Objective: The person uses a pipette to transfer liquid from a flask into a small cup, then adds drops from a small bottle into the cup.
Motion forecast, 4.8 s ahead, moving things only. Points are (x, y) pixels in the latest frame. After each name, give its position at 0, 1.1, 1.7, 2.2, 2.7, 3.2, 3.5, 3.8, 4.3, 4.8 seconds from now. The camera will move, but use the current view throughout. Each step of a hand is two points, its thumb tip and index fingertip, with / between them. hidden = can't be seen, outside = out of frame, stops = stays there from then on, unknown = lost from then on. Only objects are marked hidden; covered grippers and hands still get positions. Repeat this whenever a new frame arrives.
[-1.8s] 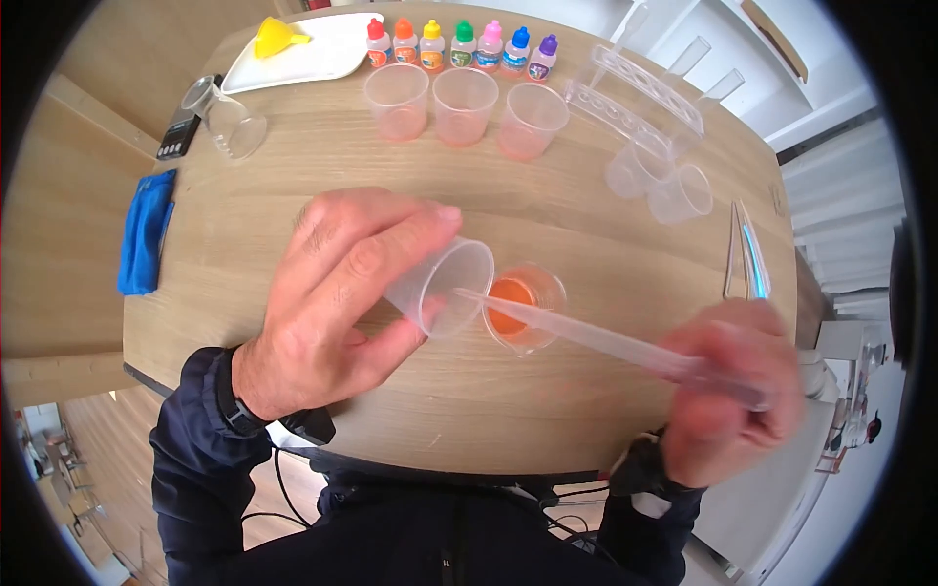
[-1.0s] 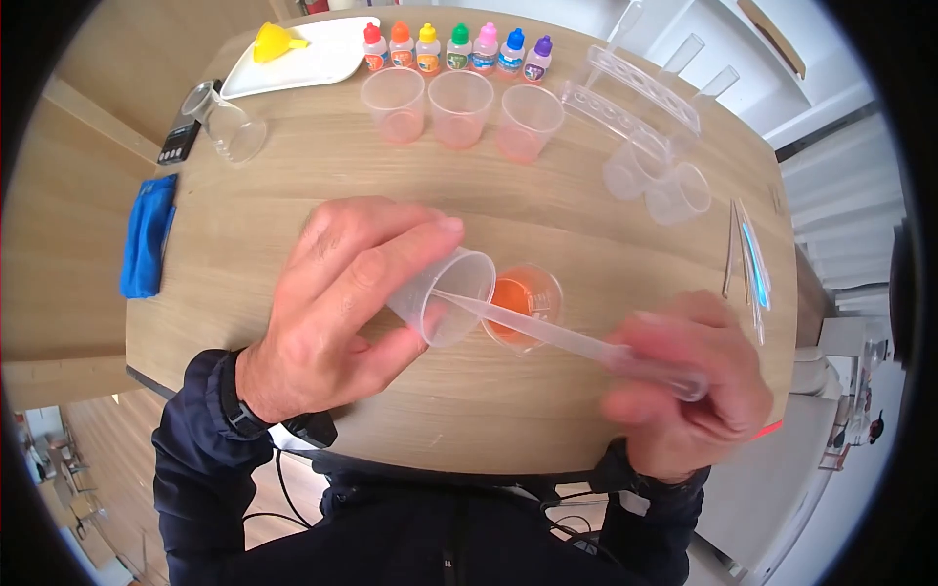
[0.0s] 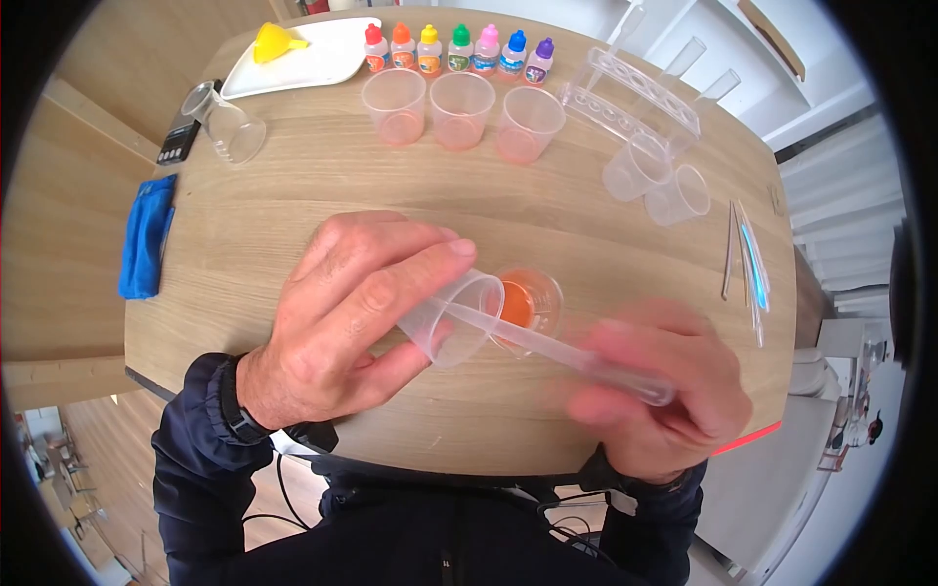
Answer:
clear plastic pipette: (557, 350) (753, 262) (776, 237) (774, 239) (771, 240) (766, 238) (760, 242) (758, 244) (693, 303) (592, 323)
translucent plastic cup: (451, 315) (461, 183) (597, 127) (585, 133) (586, 135) (595, 142) stops
translucent plastic cup: (529, 125) (529, 125) (529, 125) (529, 125) (529, 125) (529, 125) (525, 124) (521, 102) (412, 264) (431, 291)
left hand: (436, 323)/(458, 245) (472, 243)/(485, 105) (609, 161)/(610, 86) (582, 171)/(605, 95) (571, 157)/(593, 96) (572, 164)/(599, 91) (547, 149)/(567, 92) (564, 137)/(595, 63) (415, 298)/(448, 183) (426, 300)/(471, 236)
right hand: (545, 418)/(608, 325) (841, 276)/(808, 250) (840, 259)/(818, 241) (837, 254)/(813, 241) (836, 255)/(813, 239) (833, 253)/(809, 235) (830, 253)/(808, 238) (831, 254)/(809, 236) (791, 289)/(745, 260) (584, 365)/(630, 298)

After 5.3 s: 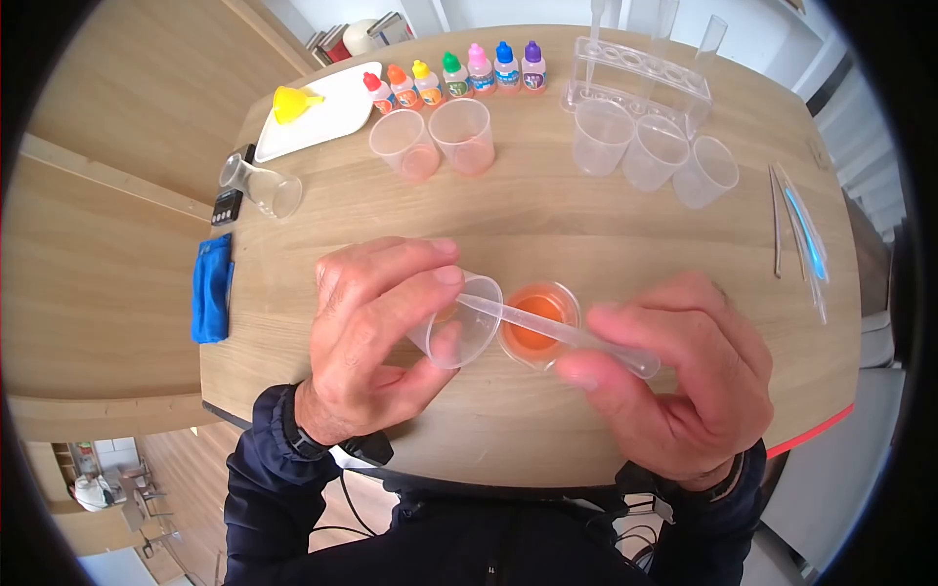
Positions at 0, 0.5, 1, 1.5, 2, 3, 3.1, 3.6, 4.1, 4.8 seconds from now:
clear plastic pipette: (557, 331) (554, 332) (671, 325) (656, 315) (547, 353) (610, 343) (639, 341) (644, 347) (546, 367) (540, 369)
translucent plastic cup: (454, 318) (453, 318) (417, 273) (415, 275) (451, 325) (440, 305) (425, 284) (427, 288) (460, 338) (461, 337)
left hand: (447, 322)/(453, 273) (449, 324)/(454, 271) (407, 298)/(409, 223) (402, 299)/(404, 224) (448, 329)/(455, 275) (431, 319)/(434, 253) (416, 311)/(415, 236) (418, 309)/(416, 236) (452, 336)/(461, 290) (453, 336)/(464, 294)
right hand: (559, 359)/(603, 315) (553, 365)/(597, 312) (728, 386)/(758, 287) (728, 350)/(757, 286) (530, 419)/(589, 333) (631, 445)/(691, 318) (688, 423)/(729, 304) (678, 394)/(724, 325) (518, 430)/(577, 348) (517, 426)/(570, 354)

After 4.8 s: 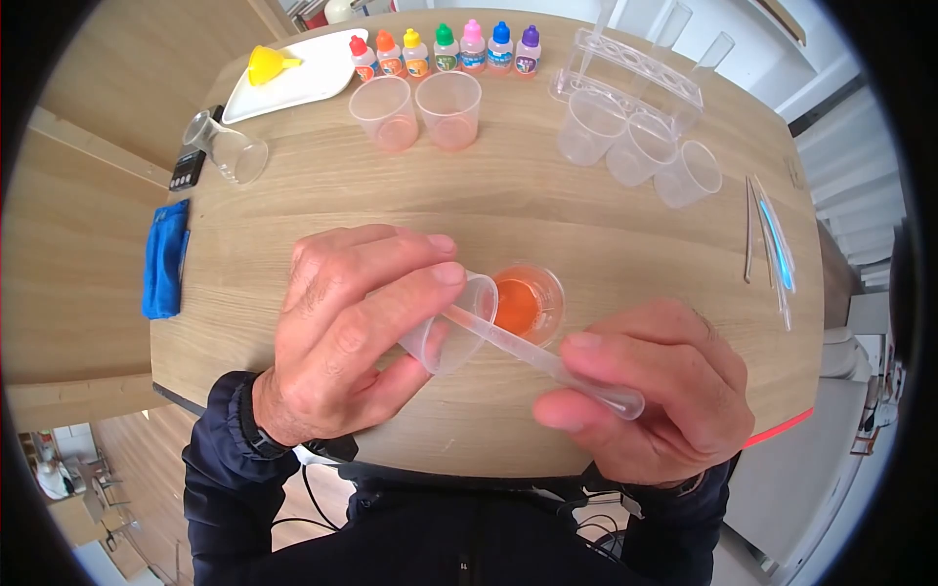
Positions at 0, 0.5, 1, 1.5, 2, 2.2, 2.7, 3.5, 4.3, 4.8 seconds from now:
clear plastic pipette: (539, 357) (576, 362) (627, 337) (561, 356) (539, 352) (540, 361) (616, 347) (552, 360) (539, 361) (635, 337)
translucent plastic cup: (447, 319) (446, 316) (421, 273) (445, 311) (452, 323) (451, 323) (433, 292) (448, 317) (452, 324) (401, 243)
left hand: (431, 318)/(457, 271) (426, 317)/(444, 258) (400, 294)/(411, 217) (428, 318)/(444, 251) (436, 328)/(456, 271) (432, 325)/(460, 272) (413, 310)/(429, 236) (431, 322)/(445, 260) (437, 326)/(452, 272) (386, 278)/(393, 189)
right hand: (511, 417)/(574, 342) (568, 460)/(635, 339) (638, 392)/(698, 327) (544, 445)/(618, 332) (522, 403)/(572, 342) (515, 416)/(570, 343) (639, 441)/(707, 332) (533, 439)/(602, 338) (512, 430)/(573, 340) (650, 367)/(702, 320)

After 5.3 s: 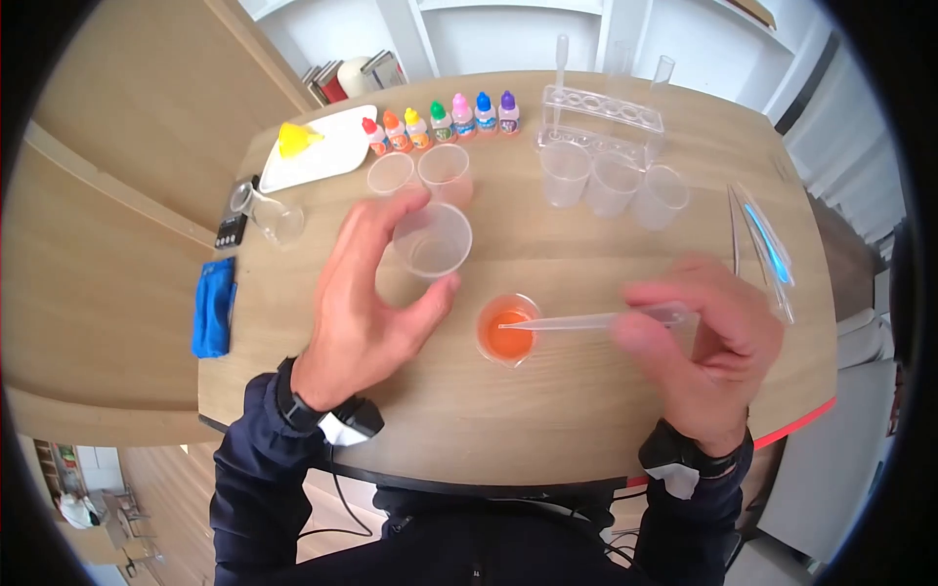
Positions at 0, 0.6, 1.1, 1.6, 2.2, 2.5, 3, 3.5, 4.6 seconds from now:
clear plastic pipette: (595, 321) (589, 322) (584, 320) (583, 321) (582, 320) (530, 358) (508, 353) (505, 353) (579, 329)
translucent plastic cup: (431, 242) (503, 167) stops
translucent plastic cup: (446, 173) (446, 173) (446, 173) (436, 174) (399, 312) (433, 340) (451, 357) (449, 355) (428, 316)
left hand: (444, 279)/(430, 193) (508, 192)/(507, 132) (474, 196)/(476, 119) (449, 183)/(442, 125) (408, 329)/(382, 251) (419, 341)/(427, 285) (433, 346)/(430, 294) (432, 350)/(428, 295) (405, 329)/(396, 268)
right hand: (610, 330)/(632, 299) (589, 325)/(615, 307) (584, 327)/(608, 304) (584, 323)/(607, 303) (615, 344)/(646, 293) (544, 431)/(595, 339) (500, 405)/(537, 345) (494, 411)/(530, 337) (615, 394)/(664, 307)

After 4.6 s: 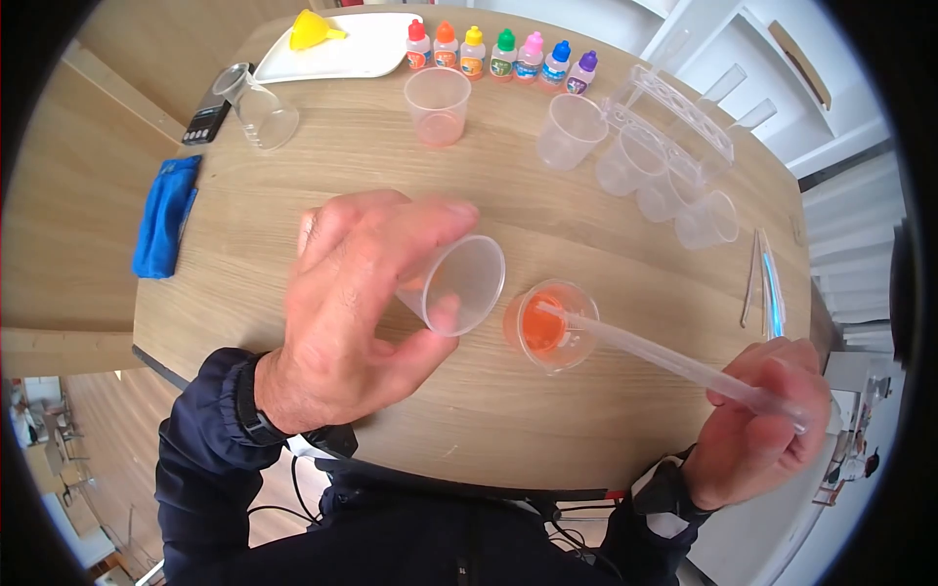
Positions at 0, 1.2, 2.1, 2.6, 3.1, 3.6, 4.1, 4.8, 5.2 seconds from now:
clear plastic pipette: (674, 363) (581, 373) (669, 362) (576, 372) (571, 373) (671, 369) (668, 375) (564, 387) (569, 393)
translucent plastic cup: (451, 283) (482, 344) (462, 298) (480, 330) (480, 334) (470, 309) (469, 313) (485, 347) (485, 348)
left hand: (424, 297)/(456, 218) (460, 334)/(496, 275) (439, 310)/(471, 233) (449, 332)/(487, 267) (454, 336)/(491, 274) (441, 321)/(479, 249) (445, 321)/(479, 245) (460, 340)/(503, 287) (461, 341)/(502, 285)
right hand: (709, 449)/(761, 366) (548, 429)/(619, 360) (686, 404)/(732, 354) (555, 430)/(623, 367) (546, 425)/(607, 365) (726, 444)/(758, 359) (713, 466)/(757, 372) (538, 428)/(593, 392) (530, 440)/(595, 390)

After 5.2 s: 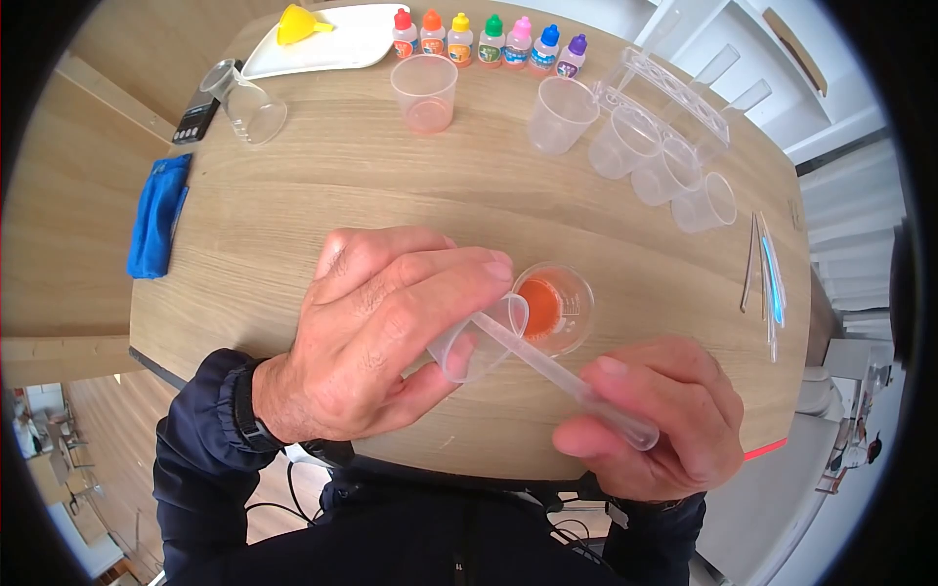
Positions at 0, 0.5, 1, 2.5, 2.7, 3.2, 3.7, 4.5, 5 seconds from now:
clear plastic pipette: (564, 379) (667, 353) (595, 380) (673, 361) (602, 382) (560, 378) (695, 341) (671, 354) (691, 357)
translucent plastic cup: (476, 334) (456, 293) (471, 320) (454, 289) (467, 313) (477, 337) (450, 285) (483, 133) (512, 94)
left hand: (452, 329)/(491, 268) (434, 303)/(465, 223) (444, 318)/(482, 246) (430, 301)/(459, 220) (441, 315)/(476, 240) (453, 327)/(491, 270) (425, 302)/(452, 214) (475, 175)/(494, 73) (510, 126)/(518, 54)
right hand: (525, 429)/(591, 375) (694, 421)/(743, 345) (586, 464)/(666, 378) (700, 439)/(752, 364) (607, 471)/(686, 378) (534, 420)/(588, 385) (735, 441)/(774, 342) (671, 364)/(718, 336) (685, 365)/(725, 340)

